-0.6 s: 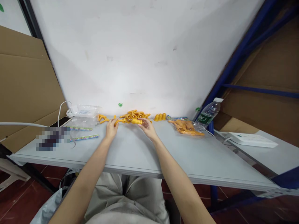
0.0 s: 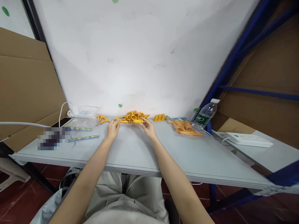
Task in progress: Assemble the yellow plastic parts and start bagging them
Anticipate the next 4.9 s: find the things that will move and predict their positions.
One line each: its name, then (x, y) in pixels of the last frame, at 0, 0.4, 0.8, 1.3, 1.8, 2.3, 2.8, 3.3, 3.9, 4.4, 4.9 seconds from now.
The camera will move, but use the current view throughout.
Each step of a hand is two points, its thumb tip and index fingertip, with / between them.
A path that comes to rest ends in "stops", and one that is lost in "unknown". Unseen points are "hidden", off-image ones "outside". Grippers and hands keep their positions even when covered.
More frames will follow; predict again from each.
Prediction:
yellow T-handle corkscrew: (122, 121) (124, 122) (123, 122) (123, 122) (122, 123) (123, 123) (130, 109) (124, 117) hidden hidden hidden
yellow plastic sleeve: (138, 121) (133, 122) (133, 123) (132, 122) (133, 123) (132, 123) (138, 112) (127, 118) hidden hidden hidden
left hand: (118, 124)/(121, 119) (123, 124)/(125, 120) (122, 124)/(124, 120) (122, 123)/(123, 119) (124, 124)/(124, 120) (124, 124)/(124, 121) (114, 120)/(113, 115) (107, 120)/(109, 119) (109, 121)/(110, 119) (110, 122)/(111, 120) (110, 125)/(109, 119)
right hand: (139, 122)/(139, 117) (137, 122)/(136, 117) (138, 123)/(136, 124) (138, 122)/(137, 119) (138, 121)/(136, 120) (137, 123)/(136, 119) (136, 113)/(140, 110) (126, 119)/(122, 118) (152, 115)/(152, 109) (155, 119)/(155, 118) (156, 124)/(159, 123)

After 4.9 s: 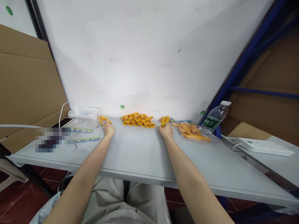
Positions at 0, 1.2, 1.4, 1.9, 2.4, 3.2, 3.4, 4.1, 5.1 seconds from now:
yellow T-handle corkscrew: (107, 122) (118, 125) (119, 125) (120, 125) (121, 125) (124, 126) stops
yellow plastic sleeve: (163, 122) (136, 125) stops
left hand: (111, 127)/(111, 121) (115, 120)/(115, 121) stops
right hand: (160, 126)/(163, 126) (134, 127)/(136, 123) (135, 129)/(135, 125) (135, 128)/(134, 124) (136, 129)/(134, 124) (136, 129)/(136, 122) (137, 128)/(138, 124) (140, 122)/(142, 129) (138, 124)/(140, 129)

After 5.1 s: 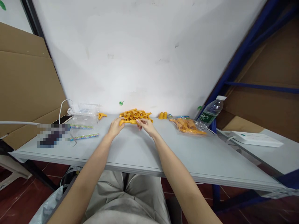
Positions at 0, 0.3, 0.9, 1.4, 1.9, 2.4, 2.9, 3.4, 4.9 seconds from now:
yellow T-handle corkscrew: (123, 122) (122, 122) (122, 122) (123, 122) (122, 122) (123, 122) (124, 122) (129, 111) hidden
yellow plastic sleeve: (133, 122) (133, 122) (133, 121) (134, 121) (133, 121) (133, 121) (134, 122) (140, 111) hidden
left hand: (123, 124)/(125, 119) (124, 124)/(124, 120) (124, 123)/(125, 119) (125, 123)/(125, 119) (124, 124)/(124, 120) (124, 123)/(124, 119) (126, 124)/(125, 120) (120, 120)/(118, 113) (125, 125)/(127, 121)
right hand: (136, 120)/(137, 125) (136, 119)/(137, 124) (137, 119)/(137, 122) (136, 115)/(141, 123) (136, 121)/(137, 120) (136, 118)/(139, 124) (136, 118)/(136, 123) (141, 109)/(141, 111) (160, 118)/(159, 112)

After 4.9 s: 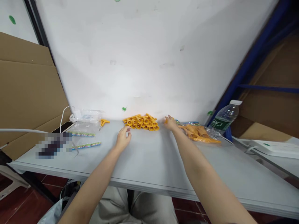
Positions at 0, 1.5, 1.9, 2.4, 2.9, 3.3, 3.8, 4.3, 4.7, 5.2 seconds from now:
yellow T-handle corkscrew: hidden (111, 122) (115, 123) (118, 124) (125, 131) (129, 135) (126, 136) (127, 130) stops
yellow plastic sleeve: (166, 121) (167, 129) (166, 127) (165, 125) (163, 125) (159, 123) (151, 123) (144, 125) (143, 128) (143, 128)
left hand: (128, 133)/(131, 129) (112, 131)/(115, 128) (115, 128)/(117, 127) (115, 122)/(117, 119) (125, 130)/(128, 130) (128, 136)/(130, 133) (122, 136)/(123, 134) (125, 131)/(125, 128) stops
right hand: (166, 125)/(164, 117) (164, 131)/(166, 130) (163, 128)/(164, 127) (162, 127)/(163, 126) (159, 126)/(161, 125) (156, 123)/(159, 121) (149, 124)/(154, 122) (145, 127)/(144, 121) stops

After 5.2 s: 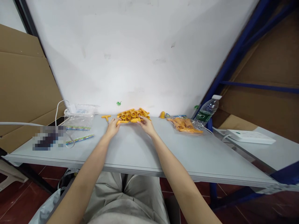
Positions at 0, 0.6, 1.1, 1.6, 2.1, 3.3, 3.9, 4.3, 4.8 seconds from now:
right hand: (136, 121)/(137, 116) (138, 121)/(137, 116) (136, 122)/(136, 117) (138, 117)/(138, 125) (138, 120)/(138, 124) (137, 120)/(136, 118) (136, 121)/(136, 120) (137, 116)/(138, 125) (135, 124)/(134, 118)

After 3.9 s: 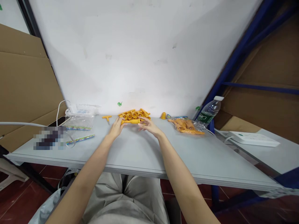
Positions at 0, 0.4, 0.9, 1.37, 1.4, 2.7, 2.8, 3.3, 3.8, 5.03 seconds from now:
yellow plastic sleeve: (135, 121) (135, 122) (134, 121) (133, 121) (134, 121) (141, 112) hidden hidden hidden hidden
yellow T-handle corkscrew: (107, 118) (107, 118) (107, 118) (107, 118) (107, 118) (107, 118) (107, 118) (107, 118) (107, 119) (115, 125)
left hand: (125, 124)/(125, 120) (125, 124)/(126, 120) (125, 124)/(125, 120) (126, 124)/(125, 115) (126, 124)/(124, 114) (109, 123)/(103, 118) (106, 124)/(98, 120) (109, 124)/(106, 123) (106, 125)/(106, 126) (111, 126)/(115, 124)
right hand: (137, 122)/(137, 120) (138, 116)/(139, 126) (136, 125)/(135, 118) (136, 121)/(137, 118) (137, 120)/(138, 118) (141, 116)/(138, 107) (143, 117)/(141, 109) (150, 122)/(148, 115) (150, 123)/(149, 116) (162, 121)/(161, 117)

